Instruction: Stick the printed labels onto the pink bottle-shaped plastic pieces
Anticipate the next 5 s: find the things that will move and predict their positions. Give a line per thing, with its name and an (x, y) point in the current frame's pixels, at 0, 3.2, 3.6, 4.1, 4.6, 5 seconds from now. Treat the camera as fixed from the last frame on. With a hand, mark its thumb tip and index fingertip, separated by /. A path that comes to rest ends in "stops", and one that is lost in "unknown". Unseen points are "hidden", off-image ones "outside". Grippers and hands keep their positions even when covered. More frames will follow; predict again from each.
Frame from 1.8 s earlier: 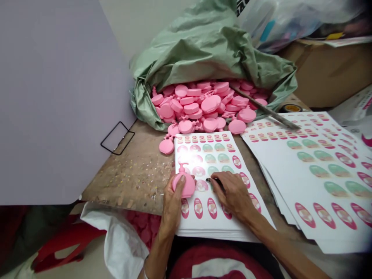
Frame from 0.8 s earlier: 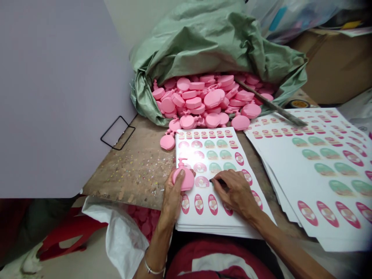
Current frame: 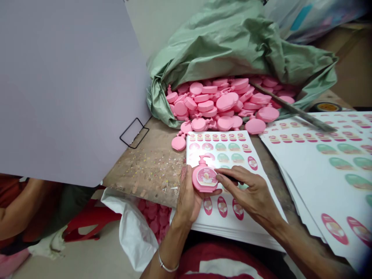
small black blade tool: (227, 176) (206, 167) (209, 177) (208, 180) (224, 164) (220, 162)
pink plastic bottle piece: (205, 177) (154, 162) stops
pink plastic bottle piece: hidden (199, 154) (183, 164) (191, 162) (193, 163) (198, 167)
round pink printed label: (206, 177) (154, 161) stops
round pink printed label: hidden hidden (194, 183) (194, 183) (200, 165) (198, 167)
left hand: (192, 164)/(204, 162) (199, 150)/(199, 146) (186, 158)/(182, 154) (196, 156)/(195, 152) (183, 147)/(194, 149) (185, 147)/(205, 150)
right hand: (217, 177)/(213, 171) (202, 166)/(201, 159) (208, 175)/(209, 177) (205, 178)/(206, 181) (209, 164)/(207, 160) (208, 163)/(204, 158)

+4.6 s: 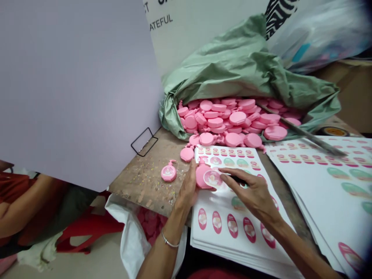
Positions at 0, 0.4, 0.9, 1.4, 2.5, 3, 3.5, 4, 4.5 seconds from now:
small black blade tool: (236, 179) (233, 177) (231, 177) (229, 159) (233, 181) (233, 181) (232, 184) (242, 175) (241, 176)
pink plastic bottle piece: (205, 176) (209, 180) (209, 180) (199, 188) (170, 183) stops
pink plastic bottle piece: (187, 154) (187, 154) (187, 154) (187, 154) (208, 171) (207, 172) (207, 171) (214, 173) (214, 173)
round pink printed label: (212, 178) (210, 180) (210, 180) (199, 187) (169, 182) stops
round pink printed label: (219, 184) (219, 184) (219, 184) (219, 184) (219, 184) (219, 184) (219, 182) (216, 173) (215, 173)
left hand: (195, 159)/(205, 162) (197, 160)/(216, 164) (196, 159)/(217, 165) (203, 181)/(201, 174) (213, 164)/(212, 164) (213, 164)/(212, 164) (212, 163)/(212, 163) (201, 158)/(217, 159) (201, 159)/(217, 160)
right hand: (221, 178)/(219, 174) (220, 177)/(216, 172) (221, 177)/(217, 173) (215, 167)/(221, 154) (230, 180)/(232, 182) (230, 180)/(233, 185) (225, 184)/(231, 185) (229, 172)/(225, 168) (229, 173)/(225, 169)

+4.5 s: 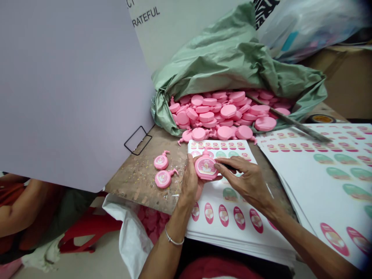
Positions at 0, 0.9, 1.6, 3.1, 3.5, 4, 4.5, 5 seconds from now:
small black blade tool: (228, 167) (236, 129) (216, 166) (209, 173) (224, 159) (220, 161) stops
pink plastic bottle piece: (206, 167) hidden (180, 152) stops
pink plastic bottle piece: hidden (225, 131) (190, 156) (197, 157) (202, 162) (206, 167) stops
round pink printed label: hidden (196, 175) (196, 175) (194, 176) (206, 161) (207, 166) stops
right hand: (216, 165)/(213, 162) (228, 133)/(236, 128) (213, 164)/(213, 164) (199, 173)/(205, 173) (213, 158)/(211, 155) (214, 162)/(214, 159) stops

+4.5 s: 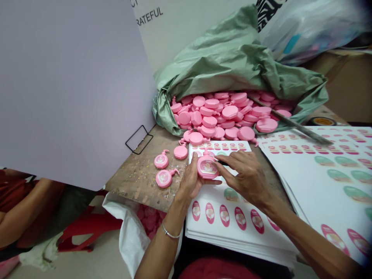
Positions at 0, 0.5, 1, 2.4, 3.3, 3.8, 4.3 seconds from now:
small black blade tool: (222, 161) (222, 161) (221, 161) (253, 127) (228, 156) (223, 163) (223, 163)
pink plastic bottle piece: (208, 167) (208, 167) (208, 167) hidden (168, 156) stops
pink plastic bottle piece: hidden hidden hidden (246, 132) (195, 164) (199, 162) (198, 160)
round pink printed label: (208, 167) (208, 167) (208, 166) hidden (169, 156) stops
left hand: (197, 152)/(212, 153) (195, 152)/(213, 153) (196, 151)/(214, 154) (185, 150)/(184, 150) (202, 161)/(201, 159) (198, 154)/(199, 156) (196, 155)/(196, 155)
right hand: (216, 163)/(216, 159) (216, 162)/(216, 158) (216, 162)/(217, 158) (242, 131)/(247, 127) (226, 159)/(222, 159) (219, 162)/(221, 165) (219, 162)/(223, 165)

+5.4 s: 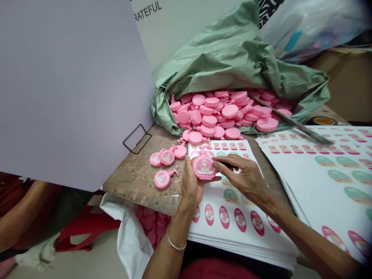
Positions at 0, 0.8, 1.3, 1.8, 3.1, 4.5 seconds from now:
small black blade tool: (226, 164) (225, 162) (224, 148) (182, 148) (221, 151) (207, 162)
pink plastic bottle piece: (180, 152) (180, 152) (180, 152) (178, 150) (165, 160) (162, 162)
pink plastic bottle piece: (204, 167) (204, 165) (190, 172) (159, 162) hidden (157, 167)
pink plastic bottle piece: hidden hidden hidden hidden (196, 136) (193, 151)
round pink printed label: (205, 167) (205, 164) (190, 170) (159, 162) hidden hidden
left hand: (189, 154)/(205, 153) (188, 152)/(205, 152) (193, 163)/(190, 161) (161, 159)/(157, 154) (168, 153)/(167, 152) (198, 145)/(197, 144)
right hand: (214, 164)/(211, 161) (214, 162)/(212, 158) (208, 152)/(211, 145) (178, 153)/(184, 149) (214, 149)/(216, 150) (207, 161)/(207, 163)

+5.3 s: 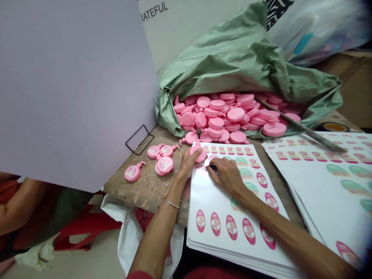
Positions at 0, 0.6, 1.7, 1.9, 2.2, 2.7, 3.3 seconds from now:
small black blade tool: (213, 167) (226, 156) (227, 163) (226, 163) (226, 163) (226, 163) (230, 165)
pink plastic bottle piece: (198, 153) (198, 155) (207, 165) stops
round pink printed label: (201, 169) (207, 155) (207, 164) stops
left hand: (201, 149)/(201, 147) (201, 148)/(202, 146) (196, 152)/(208, 149) (195, 152)/(209, 148) (195, 152)/(208, 149) (195, 152)/(208, 149) (198, 155)/(212, 156)
right hand: (209, 167)/(211, 167) (215, 155)/(213, 150) (217, 162)/(216, 159) (217, 162)/(216, 159) (217, 163)/(215, 159) (217, 163)/(215, 160) (214, 165)/(212, 161)

